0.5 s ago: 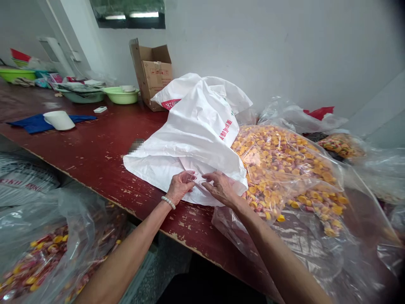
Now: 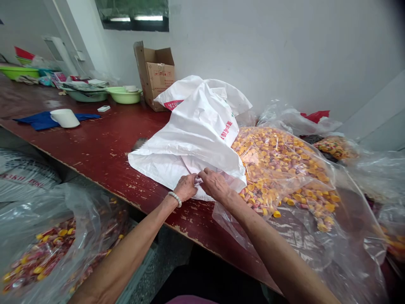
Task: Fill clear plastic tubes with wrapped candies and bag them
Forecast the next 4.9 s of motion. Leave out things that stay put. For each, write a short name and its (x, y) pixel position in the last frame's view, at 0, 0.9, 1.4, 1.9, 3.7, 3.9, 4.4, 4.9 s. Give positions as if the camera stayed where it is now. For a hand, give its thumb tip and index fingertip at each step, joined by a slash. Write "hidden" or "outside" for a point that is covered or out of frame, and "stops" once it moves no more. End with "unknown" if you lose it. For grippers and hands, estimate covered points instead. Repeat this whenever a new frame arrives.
clear plastic cup-shaped tube: (197, 180) (192, 182) (182, 180) (178, 176) (186, 178) (181, 179) (183, 183) (229, 223)
left hand: (195, 188)/(201, 182) (200, 181)/(195, 177) (190, 179)/(184, 172) (185, 175)/(182, 170) (194, 188)/(189, 170) (191, 183)/(184, 170) (193, 188)/(184, 174) (243, 239)/(239, 214)
right hand: (203, 182)/(199, 179) (198, 185)/(200, 178) (198, 180)/(192, 175) (201, 151)/(201, 146) unknown

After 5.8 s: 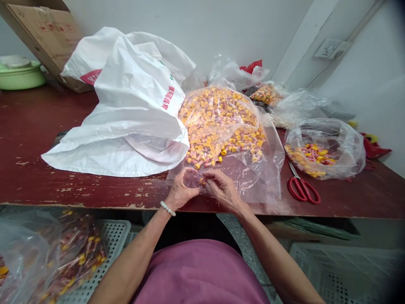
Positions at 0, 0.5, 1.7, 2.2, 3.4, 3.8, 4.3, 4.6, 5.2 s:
clear plastic cup-shaped tube: (192, 179) (184, 178) (184, 181) (199, 187) (188, 184) (196, 186) (194, 186) (193, 185) (199, 187)
red wrapped candy with yellow cap: (202, 181) hidden (193, 180) (207, 188) (197, 183) (200, 184) (203, 185) (201, 184) (206, 189)
red wrapped candy with yellow cap: hidden hidden hidden (211, 171) (191, 178) (194, 180) (196, 184) stops
red wrapped candy with yellow cap: hidden hidden hidden hidden (222, 156) (200, 181) (197, 178) stops
left hand: (202, 188)/(196, 173) (195, 186)/(187, 172) (197, 190)/(188, 175) (206, 196)/(203, 179) (200, 194)/(192, 177) (204, 195)/(201, 180) (204, 196)/(197, 179) (203, 195)/(195, 178) (203, 196)/(203, 183)
right hand: (210, 180)/(203, 175) (205, 179)/(200, 180) (219, 161)/(215, 160) (208, 174)/(204, 167) (219, 162)/(216, 160) (207, 184)/(201, 172) (230, 162)/(222, 160) (221, 152)/(222, 151) (209, 178)/(198, 173)

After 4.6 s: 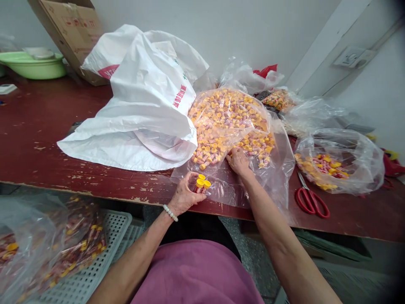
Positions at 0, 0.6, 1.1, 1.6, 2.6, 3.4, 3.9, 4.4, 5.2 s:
clear plastic cup-shaped tube: (198, 185) (204, 188) (197, 185) (196, 185) (195, 188) (138, 205) hidden hidden hidden
red wrapped candy with yellow cap: hidden (205, 180) (194, 178) (193, 178) (190, 183) hidden hidden hidden hidden
left hand: (208, 196)/(200, 178) (207, 197)/(208, 184) (208, 196)/(202, 183) (208, 196)/(200, 182) (207, 198)/(202, 183) (149, 212)/(148, 202) unknown
right hand: (228, 154)/(228, 153) (215, 180)/(206, 173) (236, 163)/(228, 160) (232, 161)/(231, 161) (195, 203)/(203, 169) (143, 222)/(137, 191) (162, 209)/(157, 197) (167, 160)/(159, 156) (174, 142)/(172, 142)

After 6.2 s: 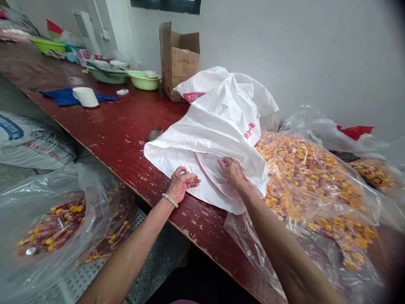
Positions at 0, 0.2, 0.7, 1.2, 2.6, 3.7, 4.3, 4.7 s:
clear plastic cup-shaped tube: (187, 175) (189, 178) (193, 176) (203, 182) (202, 185) (220, 209) (247, 240) (265, 262)
red wrapped candy with yellow cap: hidden hidden hidden hidden hidden hidden (315, 256) (297, 274)
left hand: (196, 175)/(188, 172) (195, 178)/(189, 174) (199, 178)/(199, 172) (211, 195)/(210, 174) (213, 193)/(207, 179) (236, 223)/(223, 200) (260, 262)/(257, 236) (274, 284)/(276, 258)
right hand: (223, 163)/(220, 164) (218, 168)/(221, 161) (212, 172)/(212, 161) (200, 191)/(209, 170) (210, 188)/(212, 184) (285, 240)/(277, 234) (307, 257)/(302, 246) (299, 280)/(289, 259)

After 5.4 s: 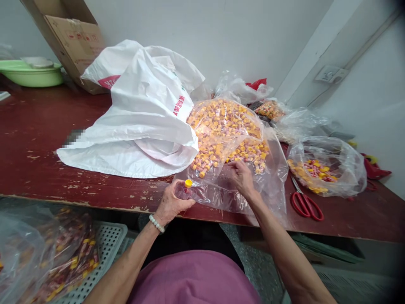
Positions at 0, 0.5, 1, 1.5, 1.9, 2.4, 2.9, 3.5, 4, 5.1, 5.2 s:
clear plastic cup-shaped tube: (184, 191) (181, 190) (194, 192) (201, 197) (202, 197) (192, 193) (199, 195) (194, 194) (190, 193) (188, 191) (184, 191)
red wrapped candy with yellow cap: (188, 185) (185, 184) (198, 186) (205, 192) (208, 191) (197, 187) (203, 188) (198, 186) (194, 185) (193, 182) (188, 182)
red wrapped candy with yellow cap: hidden hidden (251, 163) (211, 182) (199, 190) (189, 187) (196, 189) (191, 192) (185, 188) (184, 185) (179, 185)
red wrapped candy with yellow cap: hidden hidden hidden hidden hidden hidden (214, 181) (194, 188) hidden (192, 191) (187, 191)
left hand: (196, 200)/(190, 188) (195, 198)/(187, 186) (205, 202)/(199, 188) (210, 207)/(206, 193) (210, 206)/(204, 195) (202, 202)/(196, 191) (208, 204)/(204, 191) (207, 202)/(199, 193) (205, 201)/(198, 194) (203, 200)/(196, 192) (200, 199)/(194, 191)
right hand: (231, 168)/(226, 165) (213, 165)/(213, 161) (245, 162)/(246, 157) (210, 188)/(209, 176) (210, 191)/(203, 186) (228, 169)/(229, 165) (214, 181)/(215, 175) (204, 194)/(198, 188) (237, 173)/(235, 170) (220, 183)/(213, 178) (219, 180)/(217, 176)

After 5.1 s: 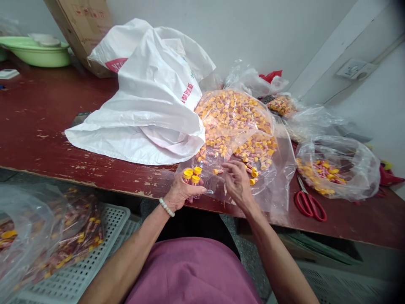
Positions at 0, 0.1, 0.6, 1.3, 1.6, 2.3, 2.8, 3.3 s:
clear plastic cup-shaped tube: (192, 180) (188, 179) (191, 181) (194, 183) (191, 183) (184, 186) stops
red wrapped candy with yellow cap: (197, 171) (193, 171) (197, 172) (198, 172) (196, 173) (187, 174) (184, 174) (182, 173)
red wrapped candy with yellow cap: (188, 174) (183, 174) (188, 173) (189, 173) (187, 173) (178, 176) (175, 176) (173, 174)
red wrapped candy with yellow cap: (196, 180) (191, 179) (195, 182) (196, 181) (193, 182) (185, 185) (182, 183) (181, 181)
red wrapped candy with yellow cap: (218, 171) (217, 172) (232, 166) (205, 179) (202, 180) (193, 181) (191, 181) (188, 184)
left hand: (207, 190)/(200, 181) (204, 188)/(198, 180) (204, 191)/(197, 175) (207, 193)/(201, 179) (204, 195)/(200, 181) (198, 197)/(193, 182) (195, 195)/(191, 184) (192, 194)/(188, 183)
right hand: (224, 175)/(218, 169) (223, 172)/(221, 168) (231, 168)/(229, 162) (197, 204)/(210, 173) (191, 202)/(200, 176) (184, 210)/(192, 177) (182, 209)/(190, 176) (179, 207)/(185, 180)

